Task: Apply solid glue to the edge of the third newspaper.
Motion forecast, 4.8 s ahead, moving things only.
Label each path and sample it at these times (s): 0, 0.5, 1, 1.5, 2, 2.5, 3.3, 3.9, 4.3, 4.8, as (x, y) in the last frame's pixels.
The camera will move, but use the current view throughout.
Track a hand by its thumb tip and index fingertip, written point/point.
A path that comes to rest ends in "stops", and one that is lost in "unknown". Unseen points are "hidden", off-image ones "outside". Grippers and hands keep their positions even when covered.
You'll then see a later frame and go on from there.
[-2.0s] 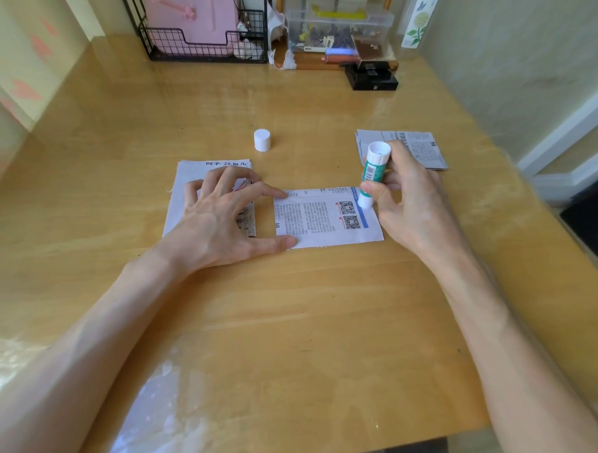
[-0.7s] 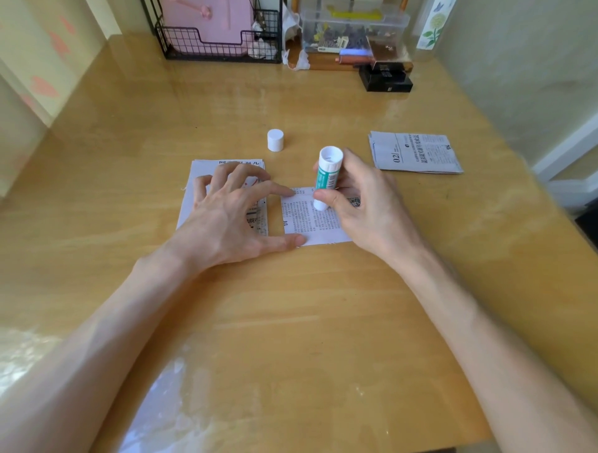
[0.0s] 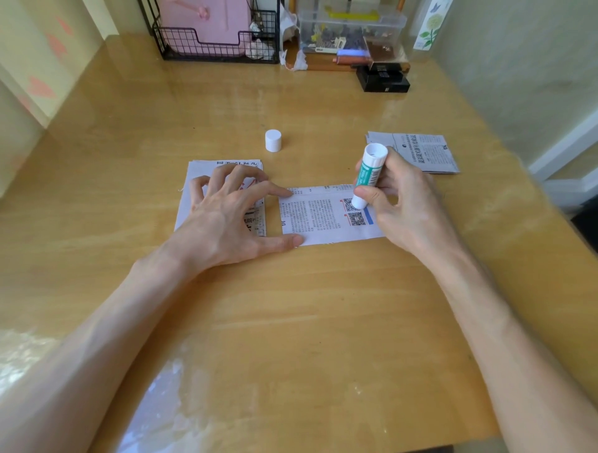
green and white glue stick: (368, 175) (384, 175) (335, 178) (313, 185) (347, 181) (375, 177) (404, 154) (317, 190) (341, 188) (371, 184)
right hand: (358, 187)/(363, 175) (374, 188)/(381, 176) (323, 189)/(324, 161) (306, 196)/(315, 187) (338, 194)/(345, 181) (364, 189)/(370, 177) (391, 161)/(394, 136) (317, 203)/(312, 188) (338, 202)/(335, 187) (365, 199)/(365, 185)

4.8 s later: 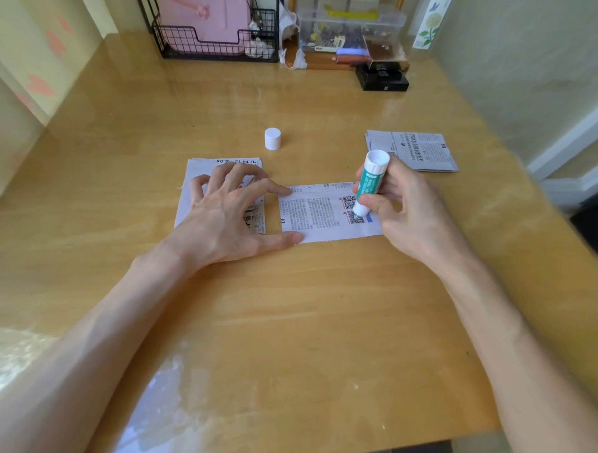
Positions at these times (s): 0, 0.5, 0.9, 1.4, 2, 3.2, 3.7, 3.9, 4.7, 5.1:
green and white glue stick: (370, 182) (382, 181) (384, 179) (414, 151) (323, 184) (332, 188) (369, 186) (380, 184) (373, 162) (309, 190)
right hand: (364, 197)/(364, 183) (376, 195)/(380, 180) (358, 193)/(385, 178) (387, 147)/(415, 144) (302, 185)/(323, 179) (308, 192)/(340, 185) (345, 191)/(371, 183) (357, 188)/(382, 182) (352, 170)/(377, 156) (304, 200)/(314, 192)

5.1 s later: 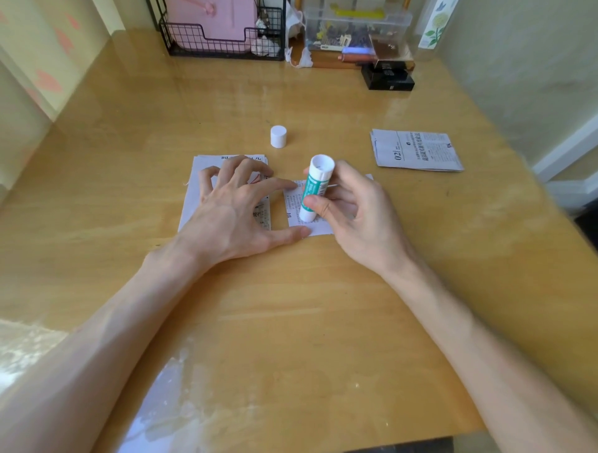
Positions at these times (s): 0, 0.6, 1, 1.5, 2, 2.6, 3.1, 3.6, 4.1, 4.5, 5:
green and white glue stick: (315, 188) (342, 187) (370, 186) (392, 183) (330, 175) (296, 187) (332, 158) (295, 184) (301, 203) (329, 179) (299, 191)
left hand: (308, 229)/(294, 186) (307, 231)/(292, 184) (307, 231)/(294, 186) (307, 231)/(293, 187) (308, 230)/(294, 185) (308, 231)/(291, 188) (307, 236)/(295, 185) (304, 243)/(290, 191) (304, 249)/(293, 186) stops
right hand: (310, 197)/(320, 190) (337, 198)/(350, 190) (365, 196)/(373, 184) (385, 195)/(396, 185) (326, 184)/(327, 167) (294, 199)/(296, 186) (325, 166)/(326, 150) (294, 194)/(294, 183) (300, 213)/(303, 201) (323, 183)/(320, 167) (297, 201)/(297, 189)

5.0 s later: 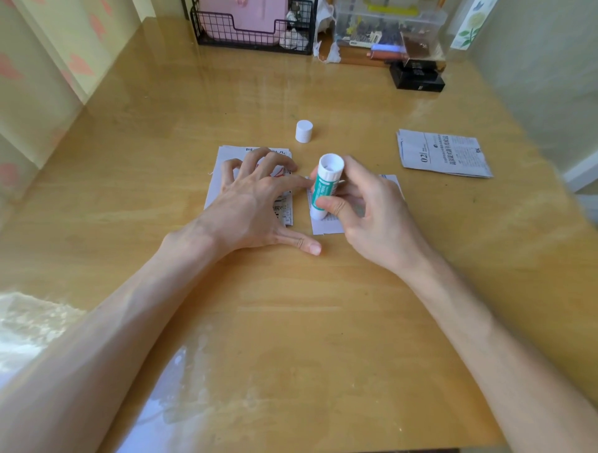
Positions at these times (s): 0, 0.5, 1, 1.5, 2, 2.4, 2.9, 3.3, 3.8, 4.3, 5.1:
green and white glue stick: (324, 187) (342, 199) (411, 146) (358, 184) (341, 193) (363, 189) (406, 184) (428, 179) (339, 197) (348, 194) (401, 189)
left hand: (325, 249)/(317, 181) (323, 249)/(317, 182) (311, 188)/(320, 183) (321, 223)/(315, 183) stops
right hand: (322, 198)/(323, 185) (337, 207)/(335, 189) (409, 143)/(402, 139) (348, 194)/(360, 170) (331, 200)/(351, 190) (351, 195)/(374, 186) (393, 191)/(413, 181) (420, 186)/(436, 175) (336, 210)/(338, 188) (339, 203)/(348, 191) (391, 199)/(396, 186)

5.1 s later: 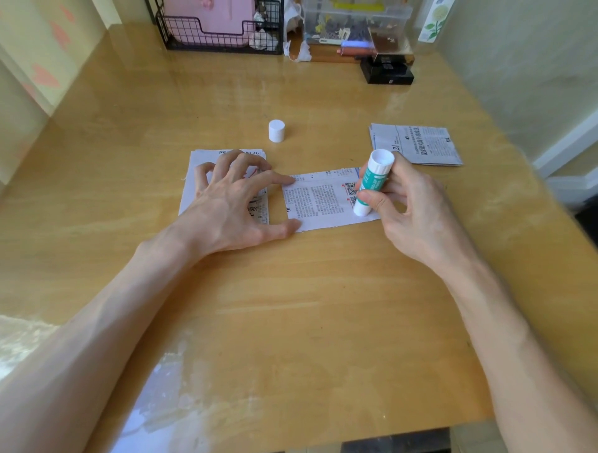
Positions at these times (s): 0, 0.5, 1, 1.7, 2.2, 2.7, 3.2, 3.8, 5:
green and white glue stick: (373, 182) (389, 178) (338, 181) (332, 188) (370, 184) (395, 178) (431, 151) (318, 197) (391, 183)
right hand: (363, 192)/(368, 179) (382, 187)/(394, 179) (307, 189)/(342, 171) (306, 183)/(346, 179) (347, 182)/(379, 177) (371, 176)/(404, 173) (421, 137)/(436, 143) (306, 206)/(309, 184) (376, 187)/(384, 182)

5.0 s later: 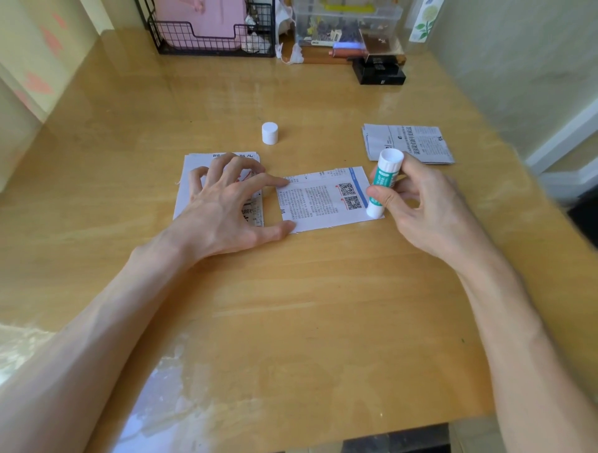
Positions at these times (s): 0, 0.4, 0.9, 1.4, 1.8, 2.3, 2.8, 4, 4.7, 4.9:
green and white glue stick: (383, 183) (398, 176) (367, 146) (308, 176) (342, 171) (372, 168) (379, 147) (313, 171) (326, 163) (327, 164)
right hand: (368, 187)/(377, 182) (387, 176)/(388, 172) (353, 153)/(362, 140) (295, 180)/(313, 179) (330, 174)/(347, 172) (359, 172)/(374, 169) (369, 150)/(369, 132) (300, 187)/(323, 166) (311, 175)/(337, 161) (324, 178)/(335, 163)

